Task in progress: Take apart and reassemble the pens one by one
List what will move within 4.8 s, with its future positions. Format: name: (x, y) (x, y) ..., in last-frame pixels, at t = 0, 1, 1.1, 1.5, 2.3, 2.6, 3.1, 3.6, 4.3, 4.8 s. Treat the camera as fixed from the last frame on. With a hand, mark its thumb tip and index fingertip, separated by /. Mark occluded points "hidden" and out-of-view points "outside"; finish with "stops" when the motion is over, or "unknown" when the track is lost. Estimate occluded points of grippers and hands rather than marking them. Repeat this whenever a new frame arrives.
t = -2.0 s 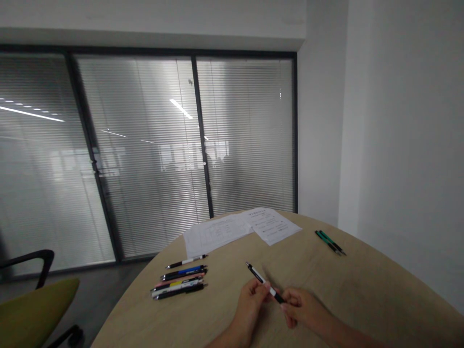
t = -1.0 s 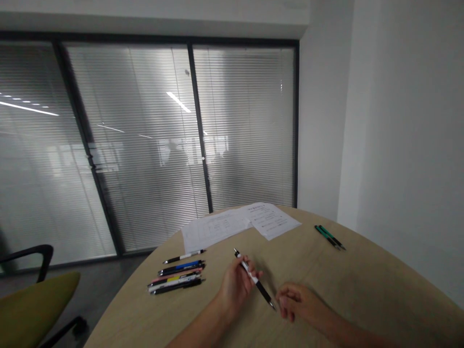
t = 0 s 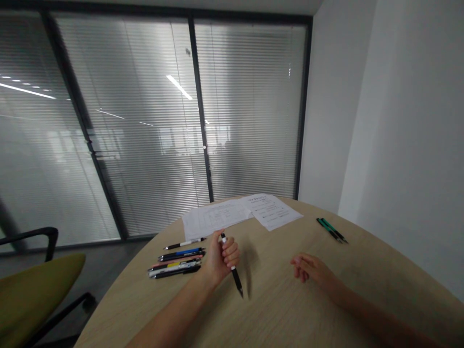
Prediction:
white pen barrel with black clip: (233, 265) (263, 261) (264, 263) (258, 273) (238, 273) (239, 275) (240, 276) (239, 275) (238, 275) (266, 269)
left hand: (226, 228)/(221, 249) (249, 241)/(258, 248) (248, 241)/(259, 249) (237, 236)/(248, 258) (232, 231)/(231, 256) (233, 232)/(232, 257) (237, 234)/(233, 258) (235, 235)/(230, 256) (234, 234)/(232, 255) (250, 241)/(256, 252)
right hand: (293, 259)/(292, 268) (280, 285)/(275, 288) (280, 287)/(276, 289) (281, 303)/(276, 300) (305, 259)/(302, 249) (306, 259)/(302, 248) (305, 259)/(302, 248) (305, 259)/(301, 248) (304, 259)/(301, 248) (285, 277)/(280, 291)

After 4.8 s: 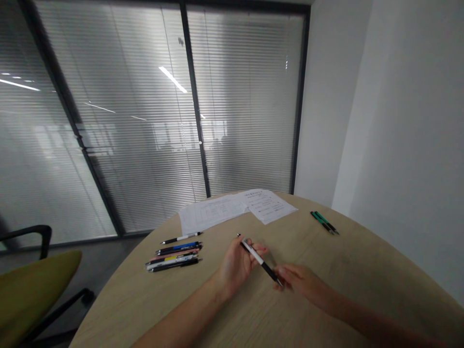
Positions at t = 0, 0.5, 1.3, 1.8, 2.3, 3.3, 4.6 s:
white pen barrel with black clip: (260, 261) (266, 250) (269, 261) (265, 257) (264, 256) (224, 256) (235, 265)
left hand: (245, 235)/(251, 245) (255, 249)/(259, 248) (260, 260)/(255, 276) (253, 251)/(254, 269) (254, 254)/(254, 256) (219, 222)/(214, 238) (226, 228)/(225, 247)
right hand: (279, 267)/(274, 281) (285, 251)/(288, 268) (288, 249)/(295, 267) (286, 251)/(290, 269) (286, 254)/(290, 272) (281, 265)/(282, 279) (280, 272)/(282, 284)

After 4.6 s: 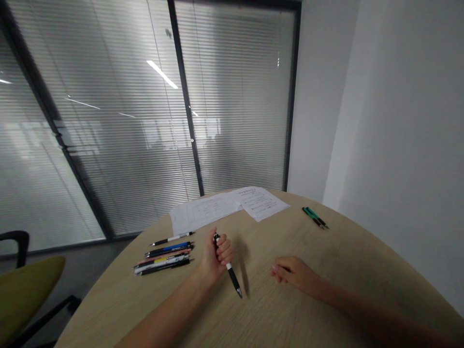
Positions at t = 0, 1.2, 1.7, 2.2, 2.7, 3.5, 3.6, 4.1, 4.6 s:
white pen barrel with black clip: (228, 265) (258, 253) (258, 255) (259, 253) (259, 254) (255, 251) (256, 251) (254, 252) (247, 248)
left hand: (218, 227)/(217, 247) (246, 251)/(244, 267) (246, 249)/(244, 271) (247, 249)/(245, 268) (247, 249)/(244, 267) (242, 245)/(241, 262) (243, 245)/(242, 262) (241, 243)/(239, 259) (234, 239)/(235, 256)
right hand: (273, 268)/(274, 280) (280, 249)/(283, 262) (280, 246)/(283, 262) (281, 244)/(283, 259) (281, 244)/(283, 259) (277, 249)/(278, 255) (277, 248)/(277, 253) (277, 250)/(280, 257) (279, 251)/(282, 249)

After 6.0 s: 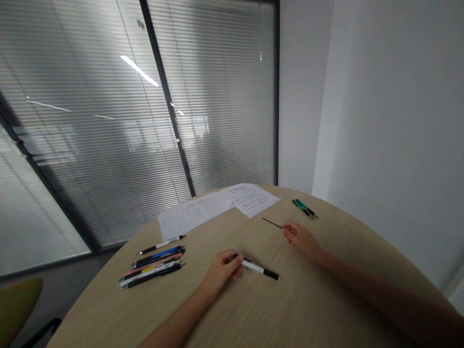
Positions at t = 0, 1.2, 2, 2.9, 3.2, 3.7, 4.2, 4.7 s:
white pen barrel with black clip: (255, 268) (258, 282) (253, 294) stops
thin ink refill: (274, 224) (269, 232) (265, 236) (244, 256) (232, 244) (230, 247) (229, 245) (238, 248)
small pen spring: hidden hidden hidden hidden (247, 252) (240, 261) (239, 260) (247, 260)
black rubber pen grip: (271, 275) (277, 286) (275, 291) stops
left hand: (244, 256)/(243, 266) (244, 286)/(244, 285) (243, 277)/(242, 279) (259, 258)/(258, 267) (244, 246)/(242, 254) (241, 250)/(235, 259) (238, 246)/(235, 259) (247, 250)/(243, 264)
right hand: (284, 231)/(282, 230) (280, 237)/(278, 238) (278, 241)/(276, 242) (264, 269)/(264, 267) (272, 246)/(272, 246) (279, 226)/(274, 224) (279, 226)/(275, 220) (251, 266)/(252, 273)

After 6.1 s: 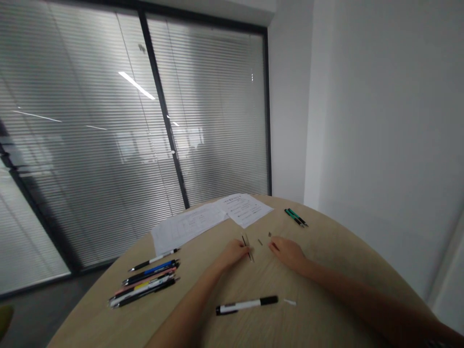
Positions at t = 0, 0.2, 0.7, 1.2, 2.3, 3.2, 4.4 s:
white pen barrel with black clip: (247, 305) (247, 305) (247, 305) (251, 305) (210, 260) stops
black rubber pen grip: (269, 301) (269, 301) (269, 301) (269, 301) (239, 248) (236, 250) (236, 250)
small white plastic pen insert: (290, 302) (290, 302) (290, 302) (290, 302) (290, 302) hidden outside
left hand: (252, 250)/(245, 259) (252, 248)/(250, 256) (247, 254)/(243, 265) (241, 325)/(238, 311) (208, 265)/(207, 272) stops
right hand: (271, 245)/(274, 249) (271, 244)/(273, 249) (271, 245)/(272, 249) (275, 276)/(276, 278) (244, 252)/(246, 251) (293, 298)/(291, 296) (233, 346)/(218, 347)

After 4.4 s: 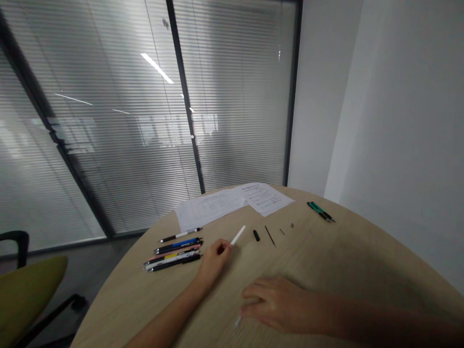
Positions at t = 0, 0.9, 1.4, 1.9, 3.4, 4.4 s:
white pen barrel with black clip: (233, 241) (226, 236) (226, 235) (233, 241) (241, 253) (239, 248)
small white plastic pen insert: (239, 320) (247, 237) hidden hidden (240, 235) hidden
left hand: (231, 246)/(231, 252) (225, 240)/(225, 247) (225, 240)/(225, 247) (231, 246)/(231, 250) (237, 258)/(238, 260) (235, 252)/(236, 253)
right hand: (257, 320)/(243, 318) (250, 236)/(245, 240) (242, 234)/(234, 232) (260, 239)/(250, 234) (267, 237)/(259, 237) (266, 243)/(265, 242)

